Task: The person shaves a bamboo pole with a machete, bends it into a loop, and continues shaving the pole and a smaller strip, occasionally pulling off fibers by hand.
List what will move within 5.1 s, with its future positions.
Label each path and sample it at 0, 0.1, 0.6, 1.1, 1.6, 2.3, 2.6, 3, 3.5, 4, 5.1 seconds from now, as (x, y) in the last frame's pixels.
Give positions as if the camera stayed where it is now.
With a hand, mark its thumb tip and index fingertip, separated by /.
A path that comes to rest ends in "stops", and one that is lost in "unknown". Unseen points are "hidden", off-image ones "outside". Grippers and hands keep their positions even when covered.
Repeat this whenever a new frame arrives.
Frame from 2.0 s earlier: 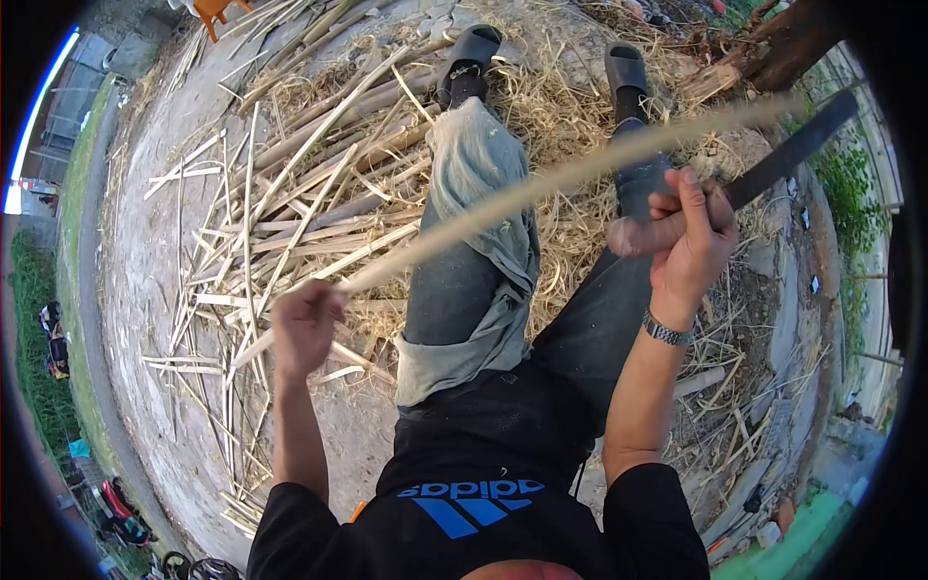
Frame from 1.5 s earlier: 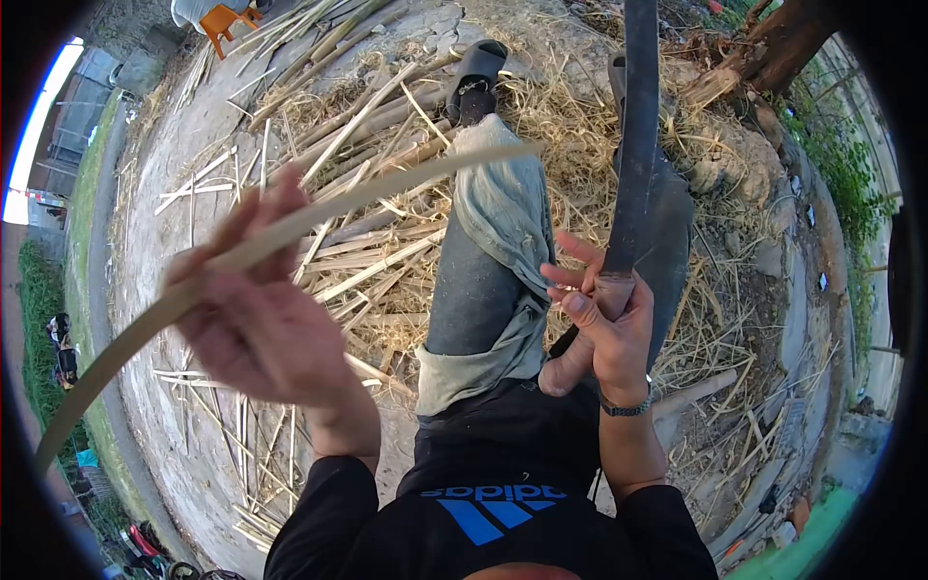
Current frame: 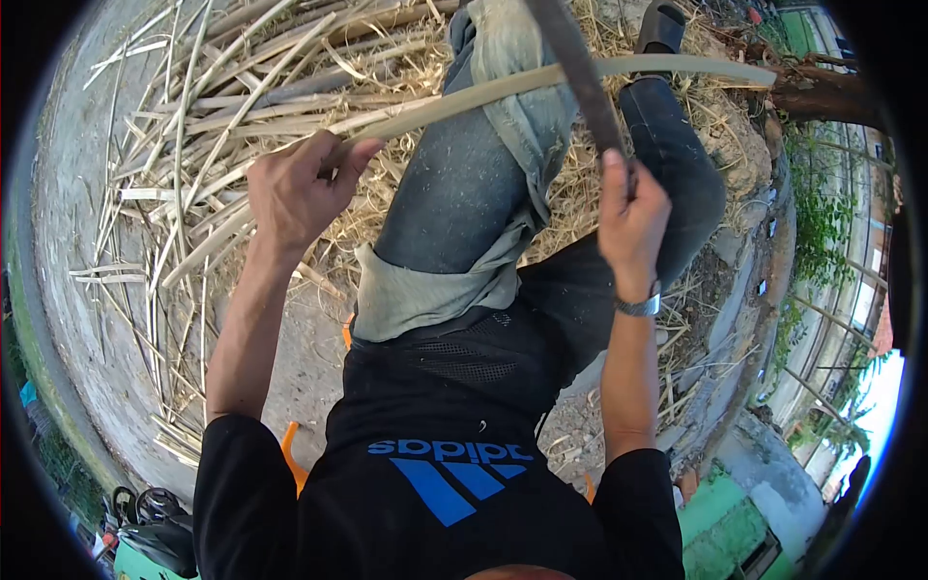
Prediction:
machete with wooden handle: (583, 84) (654, 87) (653, 70) (667, 65) (621, 91) (658, 63) (705, 76) (725, 93) (574, 53) (584, 35) (607, 77)
long flat bamboo strip: (457, 101) (461, 104) (451, 104) (472, 93) (501, 83) (541, 58) (530, 56) (534, 59) (549, 64) (512, 71) (501, 81)
left hand: (376, 138)/(328, 165) (388, 138)/(342, 164) (394, 136)/(341, 156) (407, 123)/(352, 145) (402, 112)/(351, 137) (359, 91)/(324, 148) (376, 104)/(333, 134) (389, 106)/(338, 139) (403, 102)/(347, 134) (389, 112)/(339, 149) (398, 115)/(343, 156)
right hand: (611, 148)/(607, 174) (635, 127)/(616, 158) (650, 111)/(635, 152) (666, 96)/(632, 129) (624, 118)/(614, 161) (646, 135)/(642, 153) (691, 120)/(673, 147) (711, 111)/(686, 130) (583, 125)/(570, 142) (597, 107)/(592, 126) (615, 100)/(594, 122)

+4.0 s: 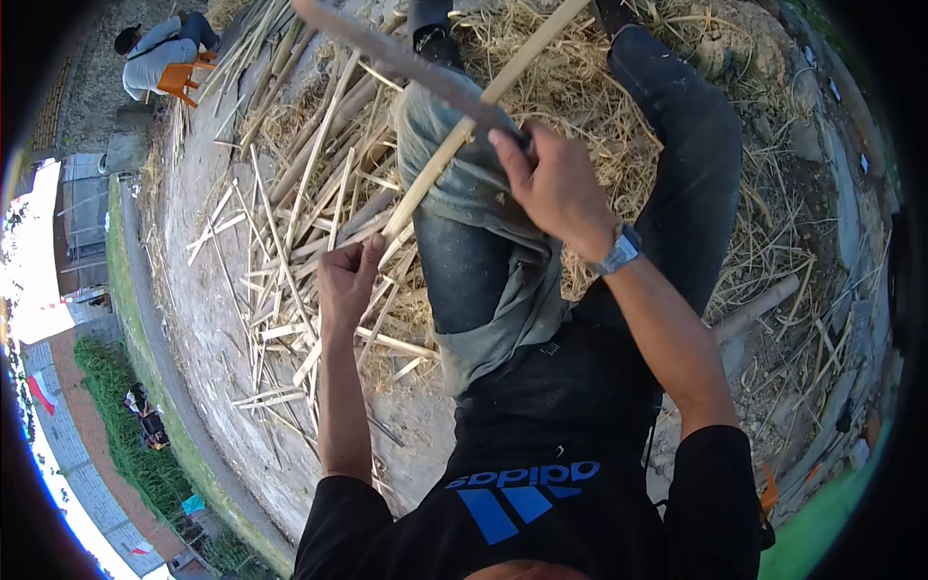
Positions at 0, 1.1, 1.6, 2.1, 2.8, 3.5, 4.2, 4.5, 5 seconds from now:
machete with wooden handle: (447, 90) (500, 99) (502, 106) (567, 64) (507, 59) (523, 69) (572, 54) (488, 118) outside
long flat bamboo strip: (454, 142) (445, 159) (439, 174) (445, 160) (468, 146) (457, 158) (458, 134) (448, 152) (478, 108)
left hand: (380, 233)/(372, 269) (384, 233)/(374, 273) (378, 239)/(377, 272) (382, 235)/(374, 269) (377, 255)/(369, 270) (375, 268)/(358, 299) (372, 257)/(356, 290) (372, 256)/(351, 289) (364, 252)/(356, 269)
right hand: (498, 136)/(523, 146) (512, 115)/(530, 139) (513, 137)/(532, 155) (569, 101)/(566, 136) (540, 113)/(559, 129) (536, 116)/(545, 140) (580, 102)/(577, 133) (510, 200)/(527, 205) (584, 104)/(618, 90)

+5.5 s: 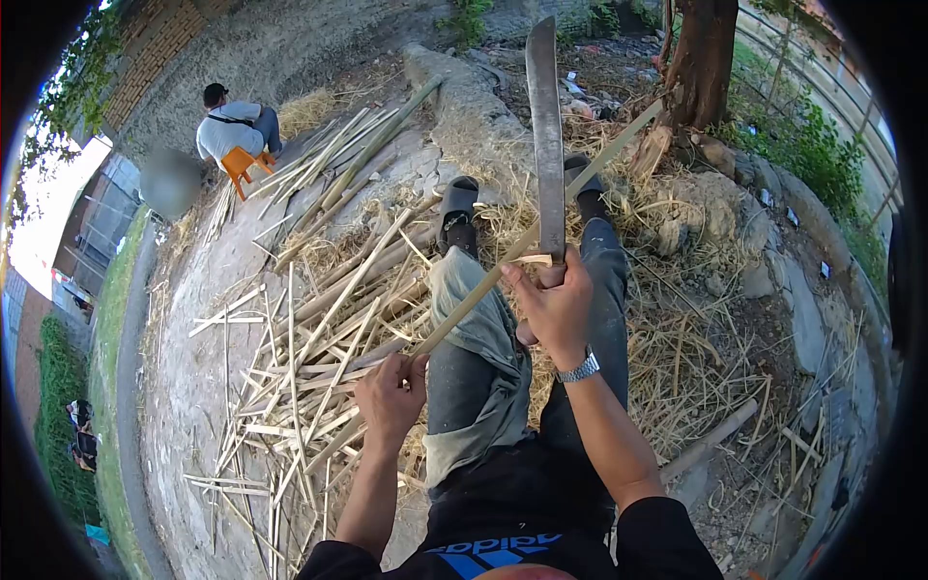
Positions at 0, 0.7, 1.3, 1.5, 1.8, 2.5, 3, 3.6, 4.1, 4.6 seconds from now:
machete with wooden handle: (550, 181) (588, 335) (703, 362) (752, 375) (776, 396) (610, 275) (559, 269) (784, 305) (856, 429) (825, 351)
long flat bamboo strip: (493, 277) (486, 328) (493, 301) (304, 279) (443, 267) (515, 292) (516, 301) (685, 369) (741, 433) (701, 410)
thin bamboo fiber: (531, 258) (514, 427) (562, 428) (579, 444) hidden hidden hidden hidden hidden hidden
left hand: (422, 350)/(407, 365) (448, 372)/(436, 387) (462, 339)/(464, 349) (322, 327)/(335, 335) (384, 367)/(388, 377) (455, 347)/(442, 362) (453, 362)/(437, 342) (502, 379)/(492, 363) (480, 357)/(474, 358) (472, 334)/(456, 312)
right hand: (509, 262)/(537, 253) (536, 450)/(562, 436) (617, 467)/(646, 444) (680, 450)/(705, 435) (730, 433)/(762, 423) (625, 333)/(620, 345) (562, 325)/(577, 329) (705, 351)/(723, 342) (813, 429)/(820, 428) (778, 375)/(789, 373)

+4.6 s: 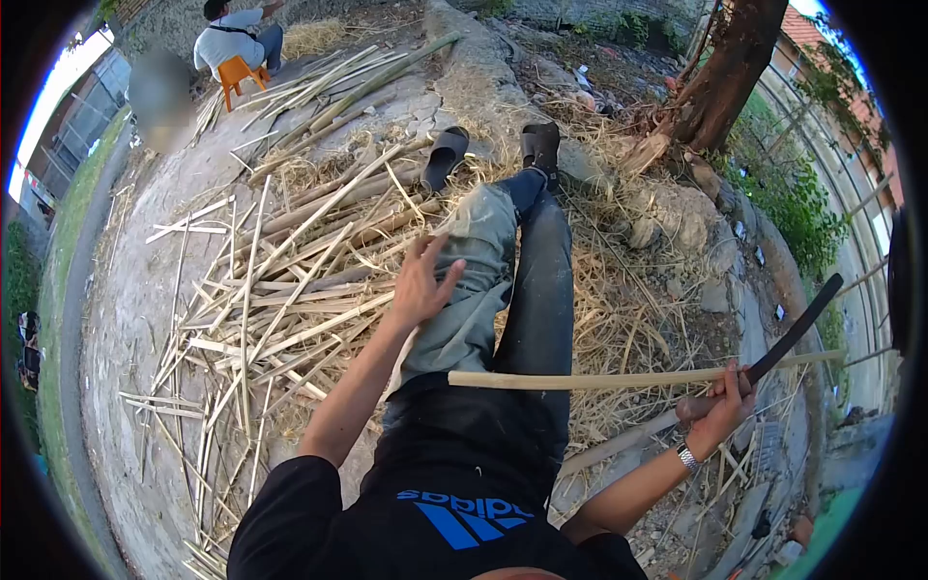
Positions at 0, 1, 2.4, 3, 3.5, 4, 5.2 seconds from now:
machete with wooden handle: (780, 349) (704, 247) (690, 292) (666, 243) (542, 178) (535, 168) (485, 180)
long flat bamboo strip: (660, 378) (602, 335) (590, 358) (577, 310) (521, 238) (480, 213) (466, 210)
grey-green cloth: (467, 290) (457, 297) (493, 265) (438, 259) stops
left hand: (459, 258)/(445, 236) (469, 204)/(458, 199) (441, 246)/(447, 245) (403, 273)/(412, 258) (376, 330)/(366, 349) (341, 302)/(326, 323) (333, 293)/(319, 310)
right hand: (735, 360)/(744, 363) (661, 285)/(675, 284) (656, 313)/(666, 310) (625, 266)/(639, 264) (527, 234)/(540, 237) (543, 210)/(550, 222) (498, 224)/(507, 235)

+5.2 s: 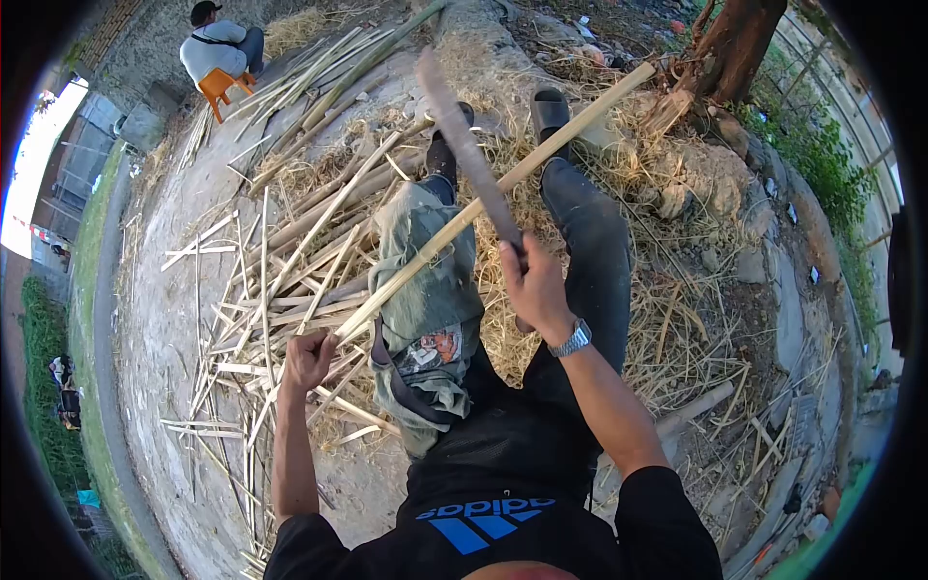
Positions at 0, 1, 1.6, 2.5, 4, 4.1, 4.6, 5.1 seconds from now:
machete with wooden handle: (484, 186) (420, 234) (522, 160) (425, 213) (387, 265) (409, 232) (541, 163) (602, 197)
long flat bamboo strip: (471, 212) (473, 234) (472, 227) (496, 221) (471, 218) (473, 207) (508, 234) (448, 186)
left hand: (336, 330)/(326, 347) (327, 372)/(320, 388) (348, 332)/(338, 347) (350, 303)/(337, 323) (373, 301)/(358, 326) (378, 299)/(366, 322) (423, 313)/(409, 324) (401, 295)/(401, 308)
right hand: (506, 239)/(519, 250) (489, 307)/(508, 312) (524, 220)/(531, 237) (469, 259)/(480, 260) (454, 309)/(473, 310) (459, 312)/(478, 314) (490, 250)/(515, 236) (547, 266)/(570, 261)

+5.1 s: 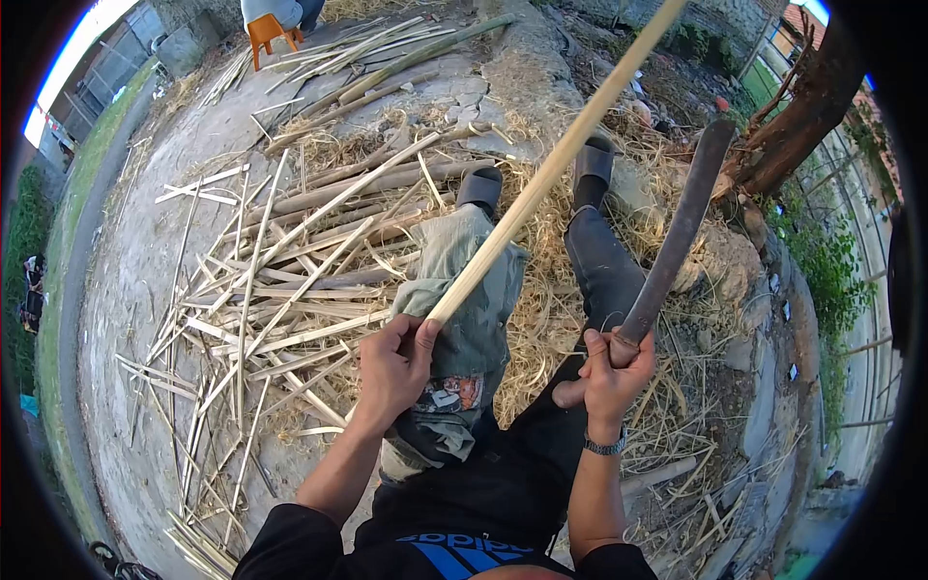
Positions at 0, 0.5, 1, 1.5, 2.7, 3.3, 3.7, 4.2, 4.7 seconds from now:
machete with wooden handle: (663, 275) (612, 286) (604, 285) (672, 282) (680, 343) (685, 278) (645, 313) (676, 293) hidden
long flat bamboo strip: (515, 217) (523, 241) (160, 200) (354, 321) (368, 371) (466, 397) (444, 407) (463, 400) (453, 347)
left hand: (435, 320)/(428, 331) (444, 325)/(429, 329) (195, 227)/(204, 214) (454, 317)/(457, 305) (431, 350)/(416, 327) (417, 407)/(390, 382) (425, 407)/(400, 374) (421, 413)/(396, 372) (350, 399)/(348, 386)
right hand: (592, 328)/(614, 328) (571, 339)/(584, 336) (565, 346)/(579, 346) (625, 325)/(625, 316) (653, 347)/(653, 356) (617, 376)/(623, 376) (616, 372)/(622, 378) (588, 394)/(592, 401) (601, 386)/(601, 395)

